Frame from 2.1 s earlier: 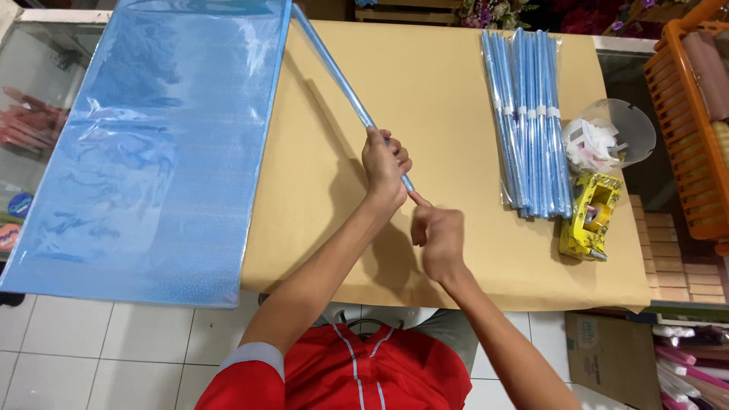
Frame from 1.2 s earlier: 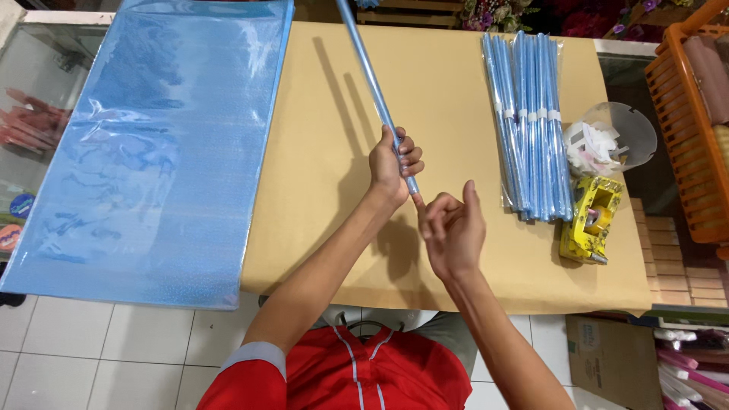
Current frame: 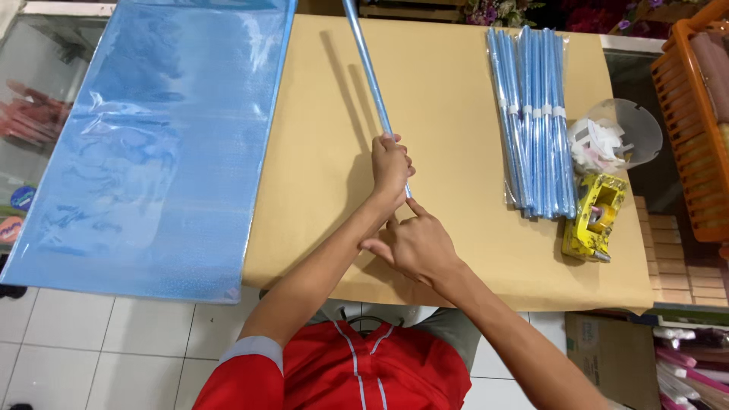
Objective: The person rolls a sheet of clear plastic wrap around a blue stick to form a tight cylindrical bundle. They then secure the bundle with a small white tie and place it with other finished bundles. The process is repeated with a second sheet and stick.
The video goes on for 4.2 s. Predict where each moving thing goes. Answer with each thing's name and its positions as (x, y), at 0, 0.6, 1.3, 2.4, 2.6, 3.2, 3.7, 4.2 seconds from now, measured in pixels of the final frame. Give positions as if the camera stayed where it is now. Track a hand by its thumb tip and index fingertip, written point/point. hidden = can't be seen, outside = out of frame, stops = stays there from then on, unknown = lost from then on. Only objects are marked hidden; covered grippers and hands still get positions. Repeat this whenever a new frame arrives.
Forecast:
rolled blue plastic wrap tube: (377, 97) (385, 94) (412, 111) (426, 165) (429, 166) (388, 115) (376, 113) (360, 103)
left hand: (384, 136)/(398, 137) (390, 131)/(405, 130) (405, 160)/(422, 161) (371, 172)/(371, 172) (372, 184)/(367, 196) (383, 145)/(389, 156) (380, 125)/(390, 133) (372, 123)/(385, 131)
right hand: (364, 241)/(395, 232) (392, 223)/(388, 231) (423, 108)/(400, 114) (426, 165)/(428, 165) (428, 165)/(428, 164) (429, 176)/(413, 192) (470, 203)/(432, 247) (479, 192)/(444, 229)

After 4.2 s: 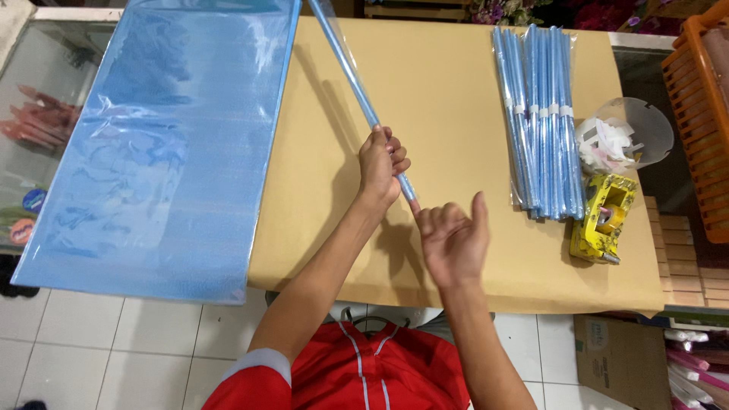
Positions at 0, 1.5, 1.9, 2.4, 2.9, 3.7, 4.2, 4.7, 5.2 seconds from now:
rolled blue plastic wrap tube: (364, 105) (374, 105) (388, 106) (366, 110) (377, 107) (372, 107) (376, 111) (380, 113) (386, 116)
left hand: (377, 125)/(390, 133) (381, 129)/(394, 138) (389, 119)/(404, 127) (385, 132)/(391, 140) (382, 121)/(397, 132) (383, 122)/(393, 135) (386, 126)/(397, 139) (390, 130)/(400, 142) (395, 134)/(404, 146)
right hand: (485, 194)/(450, 231) (466, 200)/(451, 246) (484, 211)/(470, 239) (377, 255)/(405, 250) (478, 199)/(465, 235) (490, 178)/(482, 214) (491, 183)/(485, 213) (492, 190)/(488, 216) (500, 194)/(499, 221)

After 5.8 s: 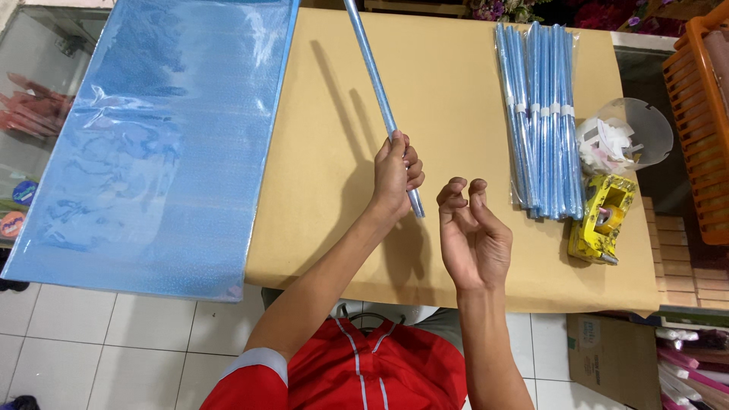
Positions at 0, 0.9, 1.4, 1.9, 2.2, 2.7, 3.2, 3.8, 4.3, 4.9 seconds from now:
rolled blue plastic wrap tube: (386, 112) (390, 117) (411, 125) (405, 117) (409, 113) (400, 154) (414, 161) (432, 162) (492, 175) (527, 174)
left hand: (397, 130)/(406, 144) (399, 135)/(409, 150) (417, 156)/(421, 172) (415, 159)/(423, 174) (409, 164)/(406, 139) (389, 159)/(386, 149) (396, 169)/(397, 161) (405, 177)/(404, 176) (485, 177)/(492, 189) (521, 177)/(531, 192)
right hand: (471, 203)/(479, 184) (477, 187)/(471, 186) (424, 147)/(413, 146) (406, 130)/(402, 128) (420, 132)/(411, 132) (423, 155)/(419, 161) (432, 159)/(431, 169) (438, 157)/(442, 149) (620, 122)/(617, 121) (585, 141)/(589, 137)

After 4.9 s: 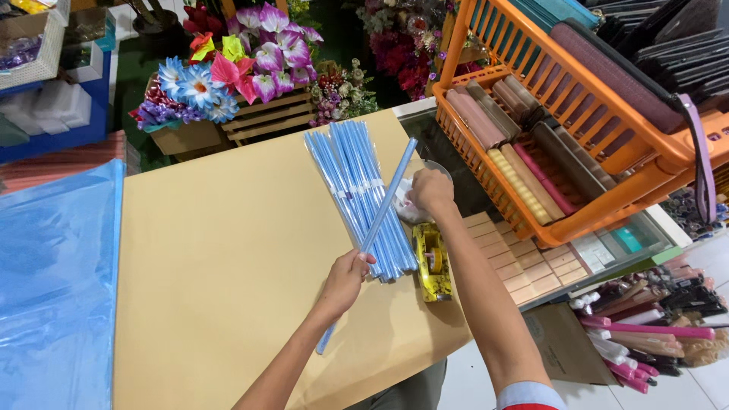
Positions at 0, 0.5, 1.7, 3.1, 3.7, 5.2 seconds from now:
rolled blue plastic wrap tube: (363, 251) (361, 251) (224, 320) (248, 302) (261, 303) (260, 299)
small white and pink paper strip: hidden (417, 182) (223, 322) (246, 304) (260, 303) (259, 299)
left hand: (358, 255)/(374, 263) (357, 255)/(371, 265) (211, 319)/(234, 335) (239, 309)/(242, 309) (256, 304)/(263, 314) (253, 304)/(263, 305)
right hand: (411, 195)/(413, 190) (414, 181)/(418, 183) (238, 326)/(229, 308) (251, 305)/(253, 302) (259, 305)/(258, 290) (260, 297)/(265, 297)

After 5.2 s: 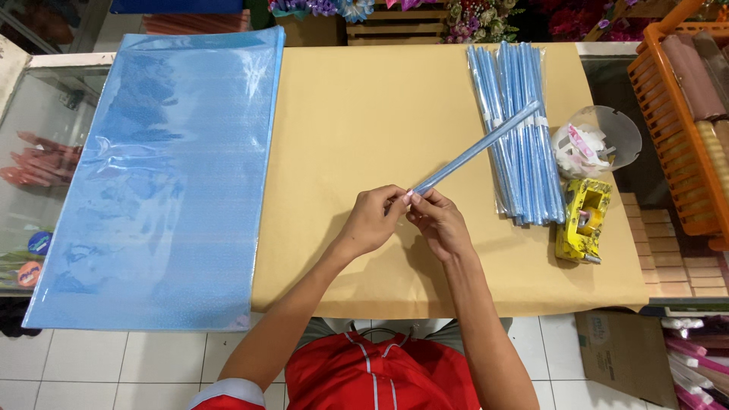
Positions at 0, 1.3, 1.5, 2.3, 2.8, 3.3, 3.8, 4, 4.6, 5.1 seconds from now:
rolled blue plastic wrap tube: (410, 196) (579, 243) (579, 244) (586, 257) (587, 266) (590, 267) (594, 263) (580, 250) (493, 226) (384, 210)
small white and pink paper strip: (409, 196) (579, 243) (579, 244) (586, 257) (587, 266) (590, 267) (594, 263) (580, 250) (493, 226) (384, 210)
left hand: (405, 198)/(411, 203) (582, 241)/(573, 249) (584, 243)/(575, 249) (596, 254)/(588, 262) (599, 264)/(584, 270) (602, 265)/(587, 271) (597, 261)/(585, 267) (580, 252)/(572, 258) (491, 226)/(485, 233) (380, 212)/(380, 220)
right hand: (410, 195)/(413, 196) (583, 252)/(584, 249) (582, 252)/(580, 250) (580, 267)/(574, 266) (583, 266)/(579, 273) (583, 268)/(588, 274) (585, 274)/(584, 270) (580, 271)/(600, 258) (500, 238)/(518, 240) (391, 217)/(410, 213)

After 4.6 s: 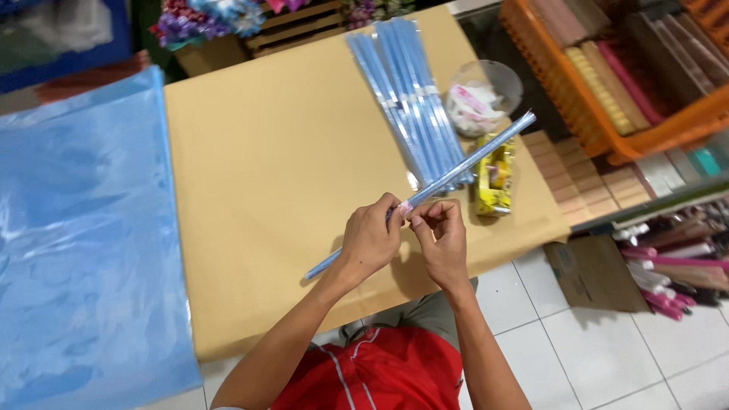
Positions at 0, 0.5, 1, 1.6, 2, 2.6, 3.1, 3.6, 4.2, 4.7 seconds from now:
rolled blue plastic wrap tube: (404, 208) (293, 226) (279, 226) (282, 226) (290, 224) (286, 204) (281, 165) (395, 95) (402, 93) hidden
small white and pink paper strip: (404, 208) (293, 226) (279, 226) (282, 226) (290, 224) (286, 207) hidden hidden hidden hidden
left hand: (400, 209)/(399, 217) (287, 230)/(292, 237) (274, 230)/(278, 234) (273, 226)/(281, 237) (278, 222)/(288, 236) (285, 204)/(296, 214) (297, 183)/(301, 178) (410, 158)/(401, 146) (418, 151)/(414, 139) (331, 203)/(336, 197)
right hand: (415, 217)/(431, 214) (304, 230)/(319, 221) (290, 227)/(306, 221) (287, 227)/(307, 220) (300, 225)/(321, 215) (304, 214)/(288, 209) (319, 248)/(315, 234) (417, 158)/(423, 136) (420, 151)/(419, 137) (332, 172)/(337, 170)

